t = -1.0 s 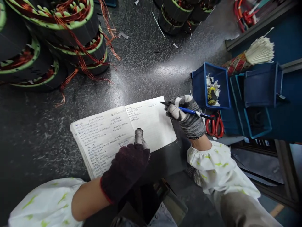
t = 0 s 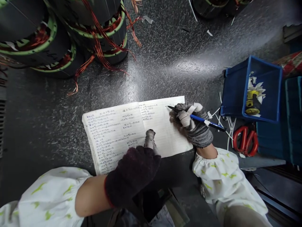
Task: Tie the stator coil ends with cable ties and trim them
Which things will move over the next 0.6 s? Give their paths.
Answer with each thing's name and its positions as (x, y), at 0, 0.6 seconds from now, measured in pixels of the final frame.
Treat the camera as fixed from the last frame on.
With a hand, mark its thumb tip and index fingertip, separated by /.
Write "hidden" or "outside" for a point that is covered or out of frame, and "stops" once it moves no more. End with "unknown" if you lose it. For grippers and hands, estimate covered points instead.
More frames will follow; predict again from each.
left hand: (148, 154)/(144, 149) (148, 152)/(142, 158)

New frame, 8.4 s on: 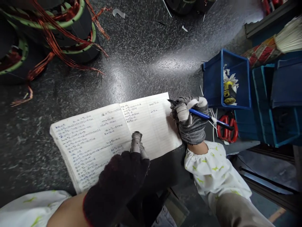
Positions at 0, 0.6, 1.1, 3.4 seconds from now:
blue pen: hidden (186, 121) hidden (165, 129)
left hand: (137, 158)/(135, 151) (141, 157)/(132, 154) (138, 160)/(134, 167) (135, 157)/(136, 162)

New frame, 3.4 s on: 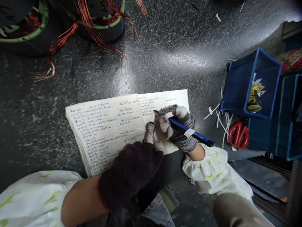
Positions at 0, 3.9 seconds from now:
blue pen: (183, 127) (188, 116)
left hand: (146, 150)/(147, 155) (151, 144)/(142, 135)
right hand: (159, 118)/(162, 118) (160, 109)/(164, 107)

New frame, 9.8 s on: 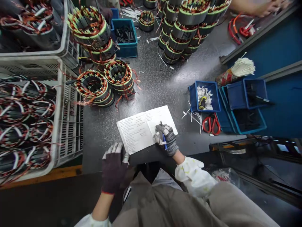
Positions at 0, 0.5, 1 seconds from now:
blue pen: (164, 136) (147, 155) (147, 156)
left hand: (125, 153)/(122, 144) (126, 173)/(126, 172) (127, 167)/(131, 169)
right hand: (156, 134)/(156, 127) (140, 155)/(139, 141) (140, 158)/(138, 144)

